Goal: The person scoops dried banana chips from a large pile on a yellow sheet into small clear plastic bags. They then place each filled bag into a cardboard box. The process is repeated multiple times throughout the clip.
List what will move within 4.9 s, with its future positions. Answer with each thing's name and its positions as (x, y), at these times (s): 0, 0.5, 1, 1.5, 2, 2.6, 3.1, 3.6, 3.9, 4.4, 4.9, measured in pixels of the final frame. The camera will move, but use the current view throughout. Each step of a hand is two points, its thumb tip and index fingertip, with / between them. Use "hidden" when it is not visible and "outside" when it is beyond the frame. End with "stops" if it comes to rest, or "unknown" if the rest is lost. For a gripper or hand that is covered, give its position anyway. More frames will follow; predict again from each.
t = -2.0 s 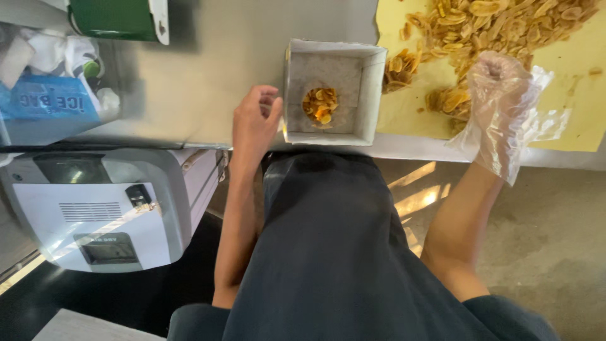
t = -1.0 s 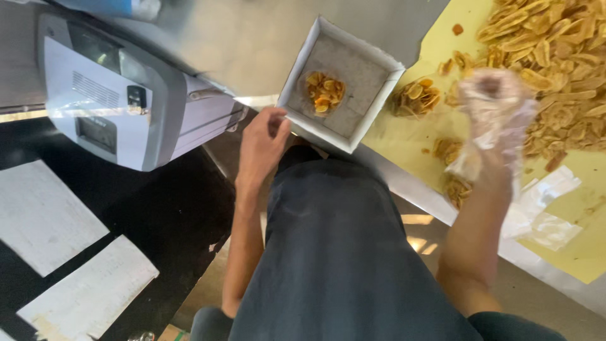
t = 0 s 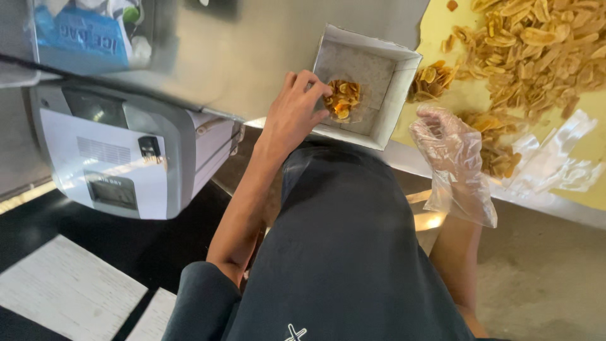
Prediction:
small clear bag of banana chips: (343, 99) (336, 103) (344, 84) outside outside hidden hidden hidden hidden hidden hidden
small clear bag of banana chips: (432, 81) (432, 81) (432, 81) (432, 81) (399, 80) (329, 64) (305, 69) (312, 73) (311, 76) (313, 78) (306, 73)
handful of banana chips: hidden hidden hidden hidden hidden hidden hidden hidden hidden (330, 67) (472, 4)
left hand: (324, 116)/(326, 94) (322, 125)/(329, 103) (317, 80)/(327, 74) outside (267, 27)/(268, 18) (275, 72)/(274, 63) (301, 73)/(287, 54) (292, 75)/(288, 63) (294, 78)/(290, 65) (278, 70)/(271, 63) (240, 96)/(234, 92)
right hand: (419, 127)/(427, 110) (438, 143)/(448, 130) (442, 146)/(455, 131) (432, 165)/(448, 154) (408, 90)/(421, 74) (349, 77)/(345, 64) (322, 88)/(313, 80) (319, 78)/(322, 71) (320, 83)/(321, 77) (329, 77)/(331, 59) (473, 7)/outside

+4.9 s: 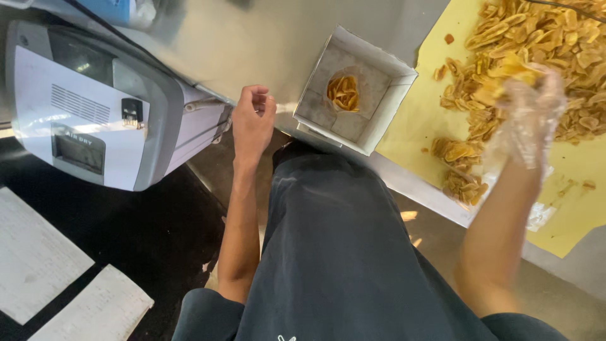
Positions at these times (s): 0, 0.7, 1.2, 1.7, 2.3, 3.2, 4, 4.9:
small clear bag of banana chips: (344, 93) (344, 93) (333, 97) (333, 99) (333, 85) stops
handful of banana chips: (507, 78) (554, 88) hidden hidden hidden hidden hidden hidden
left hand: (271, 96)/(265, 90) (271, 100)/(268, 97) (327, 88)/(318, 73) (320, 91)/(324, 77) (284, 92)/(282, 81) (319, 80)/(317, 70) (271, 85)/(269, 76) (295, 117)/(292, 111)
right hand: (507, 81)/(519, 67) (559, 85)/(565, 78) (351, 93)/(340, 87) (333, 100)/(331, 99) (470, 84)/(460, 75) (400, 92)/(393, 85) (391, 72)/(398, 63) (494, 73)/(504, 67)

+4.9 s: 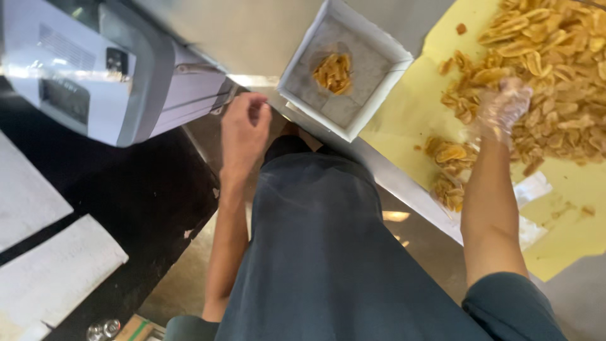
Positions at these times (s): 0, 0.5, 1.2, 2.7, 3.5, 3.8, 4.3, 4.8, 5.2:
banana chip: hidden (475, 88) (350, 88) hidden hidden hidden hidden hidden hidden
left hand: (265, 105)/(263, 99) (267, 81)/(267, 72) (233, 65)/(233, 58) (221, 77)/(221, 71) (234, 84)/(232, 76) (250, 80)/(249, 71) (256, 73)/(255, 63) (238, 81)/(236, 73) (245, 76)/(243, 67)
right hand: (492, 89)/(503, 84) (460, 89)/(467, 86) (338, 92)/(343, 83) (429, 108)/(442, 96) (462, 91)/(464, 91) (438, 92)/(443, 87) (472, 88)/(481, 78) (431, 114)/(438, 112) (397, 83)/(400, 77)

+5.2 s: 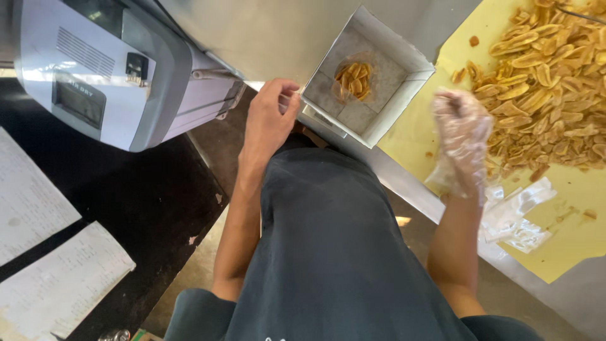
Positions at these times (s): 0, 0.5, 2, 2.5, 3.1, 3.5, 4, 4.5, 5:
small clear bag of banana chips: (353, 81) (353, 81) outside outside hidden hidden hidden hidden hidden
small clear bag of banana chips: (446, 169) (446, 169) (446, 169) (446, 169) (446, 167) (360, 72) (343, 76) stops
left hand: (298, 95)/(295, 86) (296, 87)/(294, 77) outside outside (287, 50)/(291, 33) (305, 62)/(307, 45) (288, 70)/(290, 53) (308, 76)/(310, 61) (315, 72)/(313, 59)
right hand: (442, 102)/(444, 97) (415, 119)/(415, 106) (406, 199)/(419, 192) (403, 222)/(414, 217) (450, 182)/(451, 179) (384, 96)/(376, 91) (375, 147)/(374, 143) (413, 150)/(429, 148) (434, 135)/(444, 130)

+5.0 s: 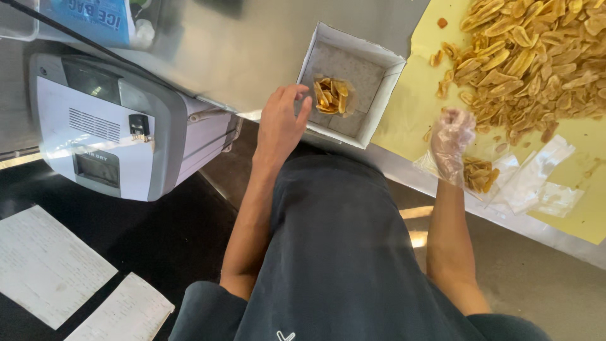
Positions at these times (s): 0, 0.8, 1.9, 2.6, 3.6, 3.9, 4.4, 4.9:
small clear bag of banana chips: (331, 96) (316, 103) (334, 99) stops
banana chip: hidden hidden hidden hidden hidden (510, 51) (383, 92) hidden
left hand: (309, 99)/(304, 88) (316, 102)/(309, 102) (306, 95)/(303, 93) (310, 89)/(307, 88) (304, 163)/(295, 158) (318, 161)/(311, 155) (331, 116)/(327, 111) (289, 117)/(285, 111)
right hand: (444, 118)/(453, 111) (324, 105)/(323, 101) (435, 87)/(449, 85) (452, 83)/(446, 74) (508, 61)/(525, 58) (498, 51)/(504, 59) (378, 102)/(380, 93) (428, 110)/(437, 99)

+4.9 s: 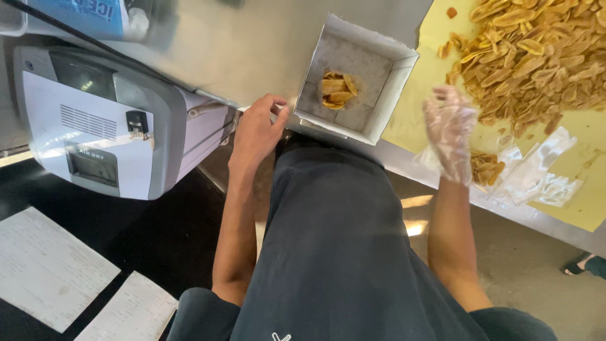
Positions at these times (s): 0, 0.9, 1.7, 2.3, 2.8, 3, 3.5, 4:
small clear bag of banana chips: (338, 89) (338, 89) (347, 2) outside outside outside outside hidden
small clear bag of banana chips: (486, 168) (486, 168) (486, 168) (486, 168) (443, 177) (458, 178) (363, 103) (345, 93)
left hand: (287, 110)/(283, 103) (288, 108)/(285, 101) (321, 0)/outside outside (305, 68)/(301, 43) (325, 75)/(326, 45) (325, 81)/(320, 55) (299, 98)/(294, 75)
right hand: (428, 103)/(438, 92) (411, 126)/(417, 127) (416, 164)/(421, 165) (440, 191)/(463, 194) (449, 183)/(450, 187) (467, 190)/(477, 193) (397, 123)/(391, 123) (409, 124)/(408, 122)

